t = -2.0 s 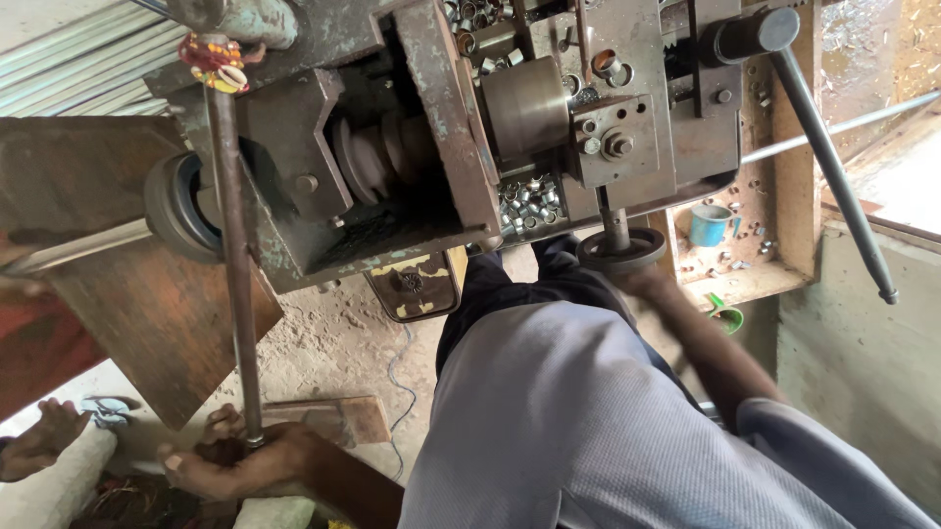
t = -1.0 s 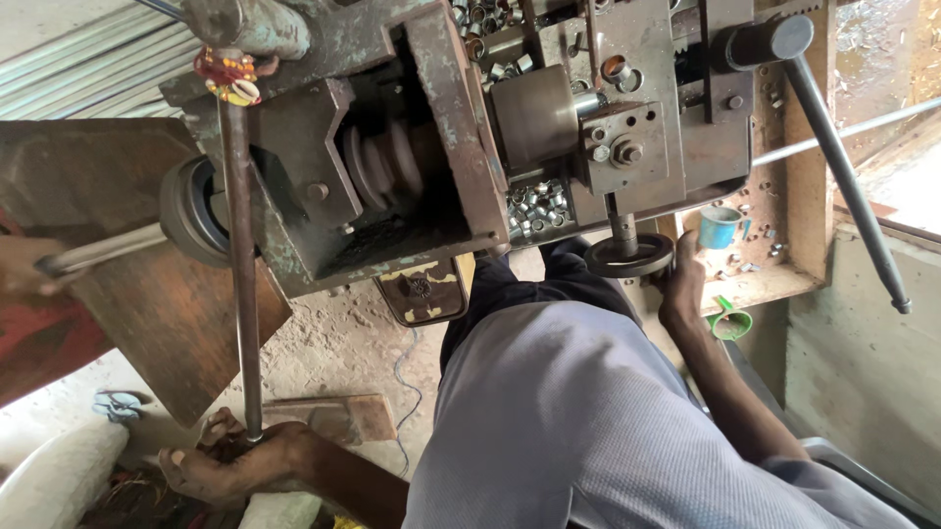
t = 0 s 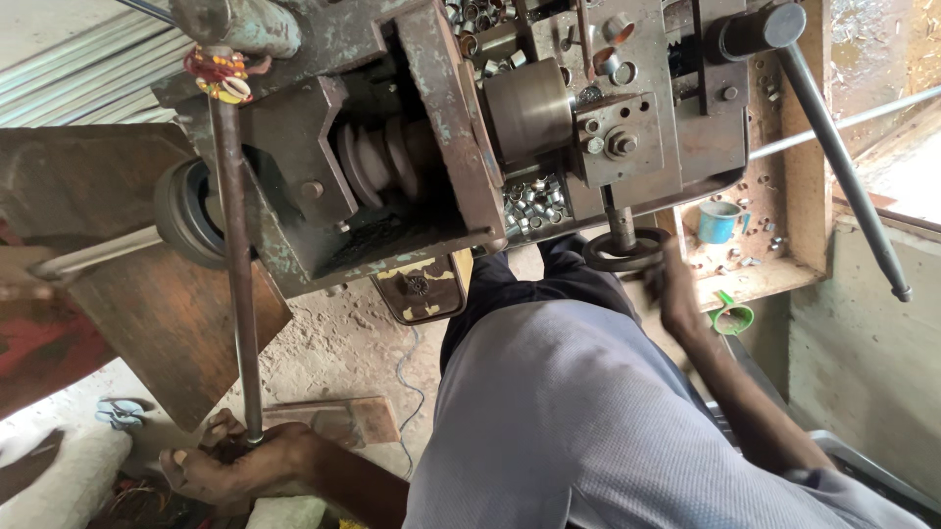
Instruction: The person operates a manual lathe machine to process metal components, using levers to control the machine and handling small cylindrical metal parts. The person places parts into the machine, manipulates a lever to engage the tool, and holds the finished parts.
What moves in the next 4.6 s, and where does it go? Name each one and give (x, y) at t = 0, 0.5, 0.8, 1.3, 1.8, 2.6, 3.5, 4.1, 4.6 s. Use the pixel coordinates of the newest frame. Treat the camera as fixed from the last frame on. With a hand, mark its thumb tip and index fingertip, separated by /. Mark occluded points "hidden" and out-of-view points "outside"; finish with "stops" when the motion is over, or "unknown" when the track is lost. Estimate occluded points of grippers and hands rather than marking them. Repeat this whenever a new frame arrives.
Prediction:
left hand: (188, 464)/(174, 441) (183, 465)/(176, 440) (217, 453)/(189, 452) (180, 463)/(162, 442) (182, 459)/(163, 444) (183, 460)/(163, 444) (211, 454)/(178, 454) stops
right hand: (667, 241)/(634, 268) (614, 281)/(608, 273) (630, 259)/(615, 247) (612, 262)/(611, 250) (699, 220)/(652, 236) (607, 255)/(604, 246) (645, 268)/(626, 267) (699, 225)/(652, 245) (702, 216)/(645, 232)

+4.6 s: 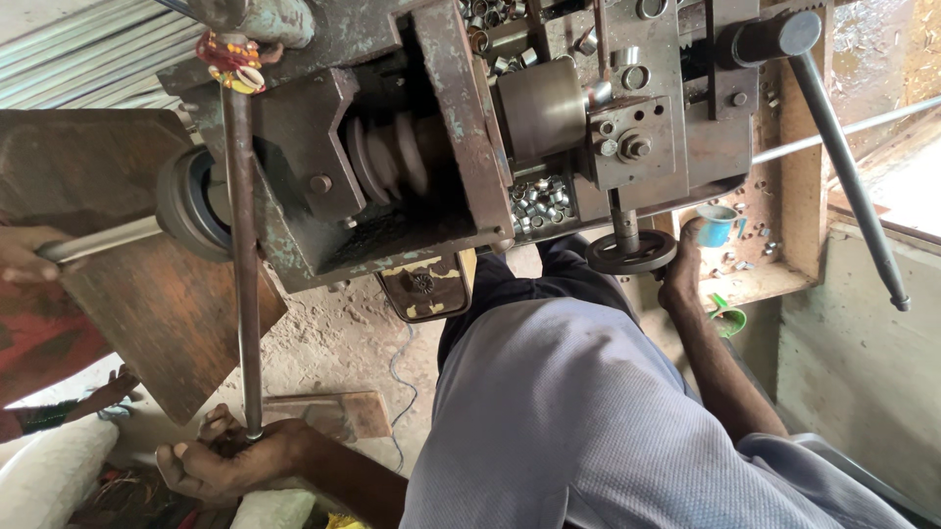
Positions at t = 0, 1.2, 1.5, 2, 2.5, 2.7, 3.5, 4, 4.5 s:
left hand: (211, 448)/(184, 443) (222, 426)/(170, 462) (173, 456)/(152, 441) (173, 460)/(153, 443) (175, 456)/(152, 442) (174, 456)/(152, 441) (181, 467)/(174, 440) (176, 465)/(155, 445) (171, 473)/(155, 450)
right hand: (705, 221)/(646, 235) (617, 267)/(610, 257) (640, 272)/(635, 266) (697, 234)/(653, 251) (694, 225)/(650, 240) (693, 226)/(642, 244) (603, 265)/(598, 251) (626, 289)/(613, 294) (666, 248)/(636, 270)

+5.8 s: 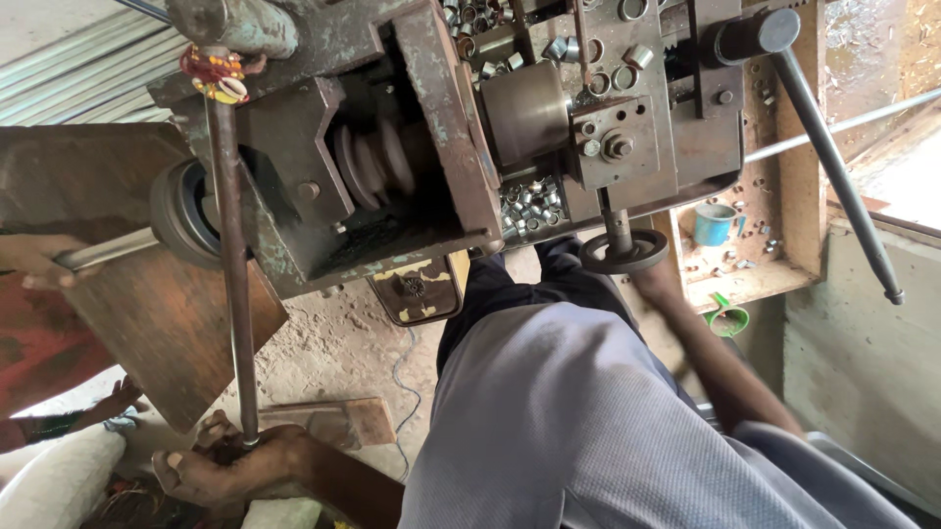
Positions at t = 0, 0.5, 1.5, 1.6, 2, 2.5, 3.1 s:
long steel lever: (235, 266) (247, 268) (243, 272) (242, 272) (243, 269) (240, 267) (272, 256)
left hand: (180, 464)/(160, 445) (198, 472)/(191, 441) (188, 470)/(177, 446) (184, 473)/(170, 446) (188, 468)/(186, 439) (191, 455)/(171, 438) (262, 439)/(253, 416)
right hand: (619, 252)/(613, 252) (620, 256)/(615, 249) (685, 231)/(645, 255) (694, 226)/(647, 240) (696, 219)/(647, 233) (581, 268)/(585, 259) (644, 258)/(635, 246)

